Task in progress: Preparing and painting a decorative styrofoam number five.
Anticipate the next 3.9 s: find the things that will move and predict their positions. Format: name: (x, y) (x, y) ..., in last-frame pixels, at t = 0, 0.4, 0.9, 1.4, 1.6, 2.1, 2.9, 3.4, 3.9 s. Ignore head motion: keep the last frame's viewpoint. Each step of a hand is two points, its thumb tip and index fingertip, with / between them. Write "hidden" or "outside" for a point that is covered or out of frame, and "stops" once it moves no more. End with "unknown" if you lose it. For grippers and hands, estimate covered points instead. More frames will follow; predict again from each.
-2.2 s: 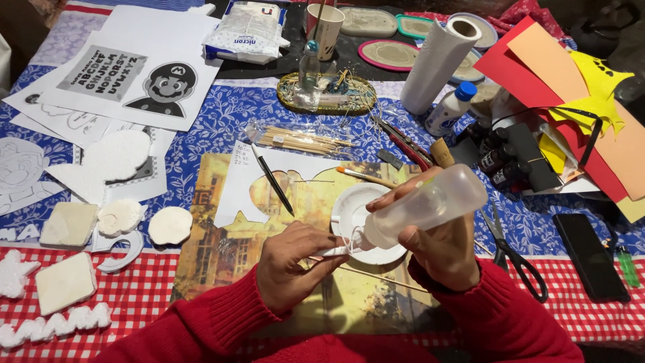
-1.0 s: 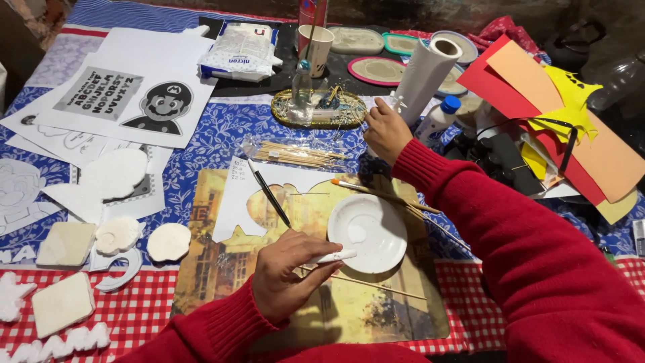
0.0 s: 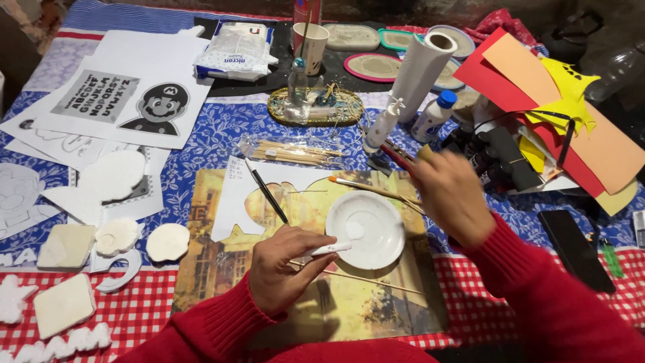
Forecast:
white styrofoam number five: (331, 248) (332, 248) (316, 231) (312, 230) stops
wooden skewer: (415, 208) (424, 220) (385, 264) (372, 264) (368, 266) (363, 276) (362, 276) (361, 280) (370, 269)
left hand: (332, 258)/(332, 239) (333, 256)/(332, 239) (328, 251)/(325, 232) (329, 251)/(323, 229) (328, 250)/(323, 228) (324, 248)/(321, 228) (325, 250)/(321, 229) stops
right hand: (412, 181)/(417, 174) (435, 225)/(441, 224) (396, 281)/(401, 266) (377, 269)/(381, 259) (375, 270)/(376, 263) (372, 278)/(365, 274) (364, 283)/(367, 274) (367, 283)/(357, 294) (375, 275)/(370, 272)

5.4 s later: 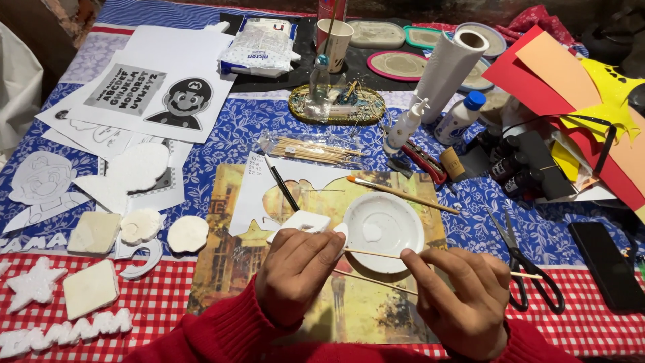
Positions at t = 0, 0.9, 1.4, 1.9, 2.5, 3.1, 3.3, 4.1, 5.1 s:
white styrofoam number five: (310, 225) (306, 227) (314, 223) (315, 232) (325, 234) (331, 239) (330, 238) (309, 230) (317, 227)
wooden skewer: (428, 263) (430, 255) (430, 250) (436, 257) (437, 254) (404, 260) (404, 261) (438, 261) (436, 258)
right hand: (424, 262)/(411, 249) (415, 269)/(399, 244) (415, 256)/(403, 240) (420, 260)/(413, 248) (435, 260)/(434, 247) (406, 263)/(406, 256) (406, 263)/(407, 258) (421, 269)/(404, 249) (419, 264)/(414, 251)

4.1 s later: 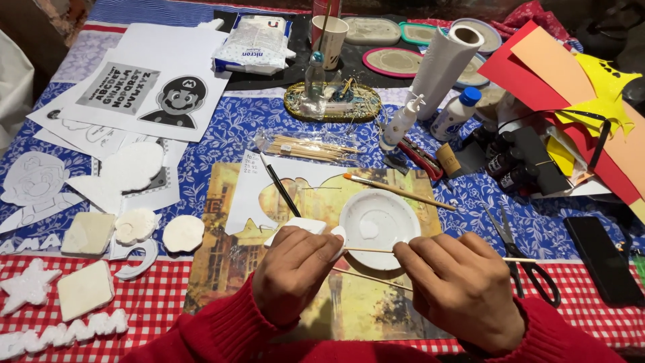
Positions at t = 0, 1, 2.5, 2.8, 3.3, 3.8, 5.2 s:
white styrofoam number five: (305, 228) (313, 224) (325, 234) (324, 232) (322, 233) (320, 236) (332, 229)
wooden skewer: (433, 255) (431, 253) (373, 273) (372, 273) (372, 273) (369, 273) (367, 269)
left hand: (334, 256)/(338, 236) (331, 254)/(340, 231) (350, 293)/(337, 233) (353, 296)/(339, 228) (352, 295)/(342, 232) (344, 283)/(337, 230) (350, 292)/(347, 231)
right hand: (417, 264)/(400, 245) (415, 259)/(410, 246) (380, 276)/(384, 267) (378, 277)/(383, 268) (378, 276)/(382, 268) (375, 278)/(378, 269) (369, 271)/(370, 265)

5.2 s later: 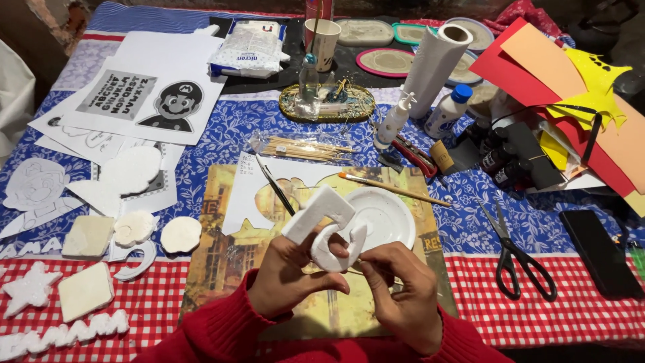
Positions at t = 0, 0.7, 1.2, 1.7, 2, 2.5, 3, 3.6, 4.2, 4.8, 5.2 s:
white styrofoam number five: (326, 224) (304, 228) (300, 225) (297, 231) (299, 245) (304, 234) (328, 217) (359, 220) (361, 225) (349, 213) (344, 209)
wooden skewer: (361, 262) (402, 241) (401, 241) (391, 232) (391, 222) (385, 231) (375, 265) (362, 310) (371, 316) stops
left hand: (345, 285)/(341, 225) (349, 279)/(329, 243) (342, 275)/(313, 223) (344, 275)/(322, 238) (320, 273)/(324, 244) (338, 272)/(321, 231) (345, 268)/(339, 240) (352, 271)/(345, 248) (344, 262)/(341, 244) (340, 251)/(337, 239) (338, 248)/(335, 237)
right hand: (363, 264)/(364, 258) (361, 297)/(357, 247) (355, 320)/(346, 251) (399, 295)/(379, 267) (395, 280)/(343, 245) (366, 301)/(363, 243) (350, 292)/(348, 238) (358, 267)/(357, 250) (355, 267)/(355, 252) (379, 281)/(389, 238) (367, 272)/(363, 232)

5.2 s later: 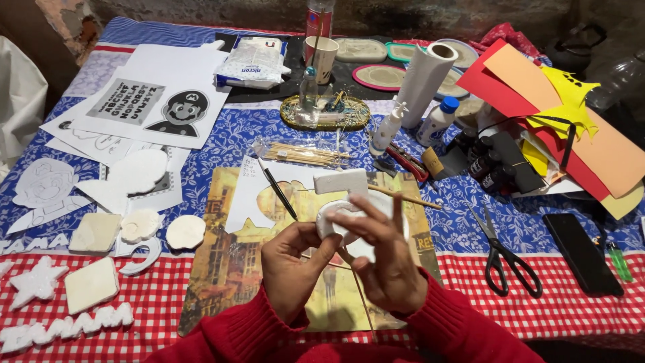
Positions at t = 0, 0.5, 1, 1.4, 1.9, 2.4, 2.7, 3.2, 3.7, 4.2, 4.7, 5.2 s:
white styrofoam number five: (341, 202) (262, 161) (264, 192) (265, 200) hidden hidden hidden (259, 195) stops
wooden skewer: (362, 297) (246, 276) (251, 276) (249, 278) (245, 269) stops
white paper scrap with cut-out edge: (249, 190) (249, 190) (249, 190) (249, 190) (249, 190) (249, 190) (249, 190) (249, 190) (249, 190) (249, 190) (248, 178) (249, 132)
left hand: (335, 240)/(332, 230) (253, 194)/(253, 187) (251, 205)/(246, 197) (257, 199)/(247, 191) (312, 180)/(317, 170) (348, 102)/(343, 89) (354, 88)/(353, 83) (318, 254)/(320, 269) (343, 264)/(322, 207) (328, 324)/(324, 227) (241, 172)/(229, 172) (216, 125)/(214, 125)
right hand: (361, 254)/(358, 220) (412, 224)/(429, 210) (418, 240)/(416, 227) (414, 233)/(415, 218) (423, 219)/(432, 204) (421, 222)/(427, 208) (423, 224)/(427, 211) (394, 277)/(385, 274) (334, 267)/(294, 247) (346, 266)/(310, 235) (404, 248)/(400, 218) (437, 239)/(431, 217)

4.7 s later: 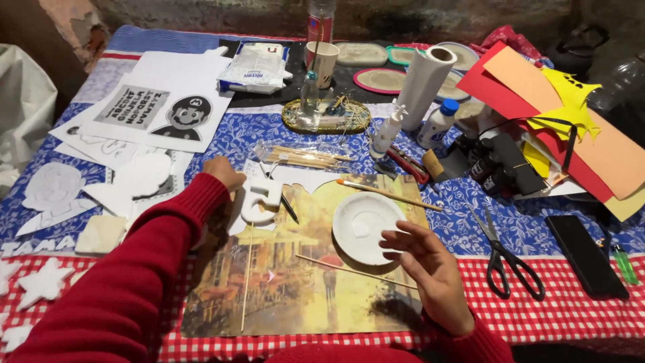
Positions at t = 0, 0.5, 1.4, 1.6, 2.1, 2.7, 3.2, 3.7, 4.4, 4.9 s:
white paper scrap with cut-out edge: (247, 184) (247, 137) (173, 91) stops
small black-capped paint bottle: (481, 169) (481, 169) (481, 169) (481, 169) (481, 169) (481, 169) (483, 167) (462, 155) (449, 161) (480, 181)
left hand: (240, 177)/(228, 177) (214, 131)/(212, 131) (143, 94)/(143, 92) (162, 123)/(163, 120) (276, 291)/(288, 277) (232, 227)/(321, 218) (278, 289)/(323, 297) (273, 273)/(313, 288) stops
right hand: (403, 255)/(398, 224) (437, 245)/(431, 222) (416, 246)/(417, 221) (415, 244)/(414, 221) (438, 258)/(439, 258) (371, 277)/(367, 255) (480, 156)/(497, 152) (477, 133)/(463, 127) (447, 159)/(449, 144) (478, 179)/(481, 164)

